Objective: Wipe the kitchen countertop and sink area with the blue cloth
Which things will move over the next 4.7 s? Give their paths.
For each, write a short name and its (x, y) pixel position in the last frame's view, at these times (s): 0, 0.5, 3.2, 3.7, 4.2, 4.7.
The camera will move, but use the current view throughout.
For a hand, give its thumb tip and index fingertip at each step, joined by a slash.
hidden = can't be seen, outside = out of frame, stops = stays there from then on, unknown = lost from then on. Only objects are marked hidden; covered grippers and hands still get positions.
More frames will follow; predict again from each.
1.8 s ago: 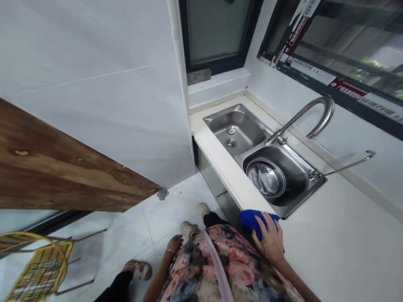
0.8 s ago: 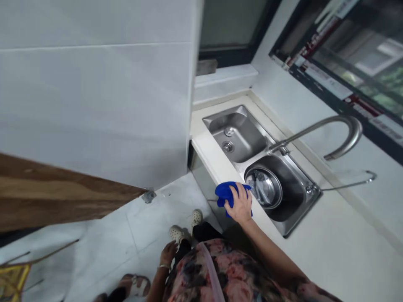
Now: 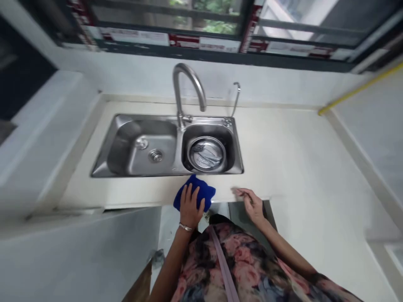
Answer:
blue cloth: (194, 194) (196, 191) hidden (232, 184) (240, 184) (263, 166)
right hand: (244, 195)/(238, 191) (254, 246)/(247, 243) (271, 290)/(273, 286) (263, 259)/(265, 256) (277, 224)/(274, 222) (292, 198)/(285, 197)

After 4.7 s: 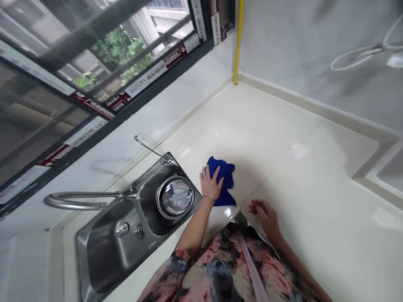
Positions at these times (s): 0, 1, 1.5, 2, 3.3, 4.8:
blue cloth: (221, 180) (175, 145) (181, 147) (240, 182) (205, 152) (203, 137)
left hand: (222, 178)/(217, 167) (173, 141)/(167, 138) (182, 145)/(176, 139) (236, 189)/(241, 174) (212, 162)/(205, 144) (204, 134)/(198, 129)
right hand: (254, 204)/(252, 202) (252, 205)/(252, 202) (254, 199)/(248, 196) (259, 195)/(255, 191) (281, 219)/(276, 216) (296, 221)/(292, 216)

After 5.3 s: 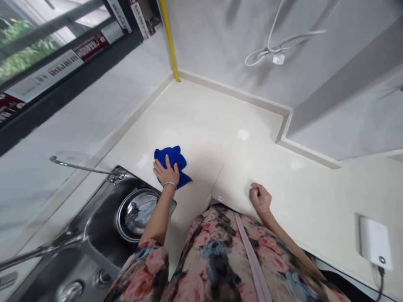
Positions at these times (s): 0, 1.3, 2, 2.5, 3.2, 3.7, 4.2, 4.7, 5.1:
blue cloth: (172, 166) (203, 186) (204, 192) (204, 192) (199, 184) (254, 185) (223, 159) (235, 158) (253, 132)
left hand: (175, 164)/(165, 156) (209, 194)/(204, 176) outside/(204, 290) (195, 276)/(199, 276) (210, 182)/(202, 167) (267, 186)/(271, 173) (229, 153)/(229, 144) (245, 155)/(245, 146) (266, 128)/(266, 121)
right hand: (255, 189)/(252, 186) (258, 190)/(254, 187) (230, 197)/(226, 197) (228, 198)/(224, 197) (272, 214)/(268, 209) (268, 212)/(264, 204) (298, 222)/(293, 216) stops

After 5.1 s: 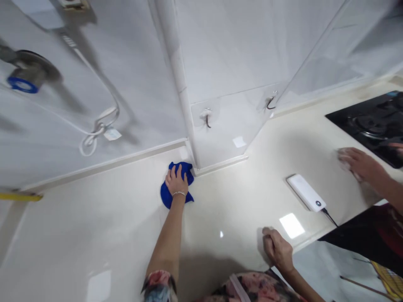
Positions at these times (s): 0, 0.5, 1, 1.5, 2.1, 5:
blue cloth: (177, 185) (172, 163) (182, 191) (227, 237) (208, 190) outside
left hand: (184, 173)/(180, 165) (180, 151)/(175, 147) (191, 180)/(188, 172) (240, 236)/(244, 220) (216, 183)/(216, 173) outside

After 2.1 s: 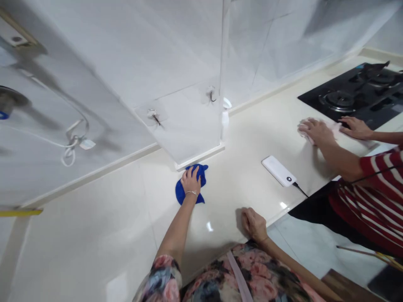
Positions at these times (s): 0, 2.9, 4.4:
blue cloth: (191, 184) outside outside
left hand: (197, 176)/(196, 167) outside outside

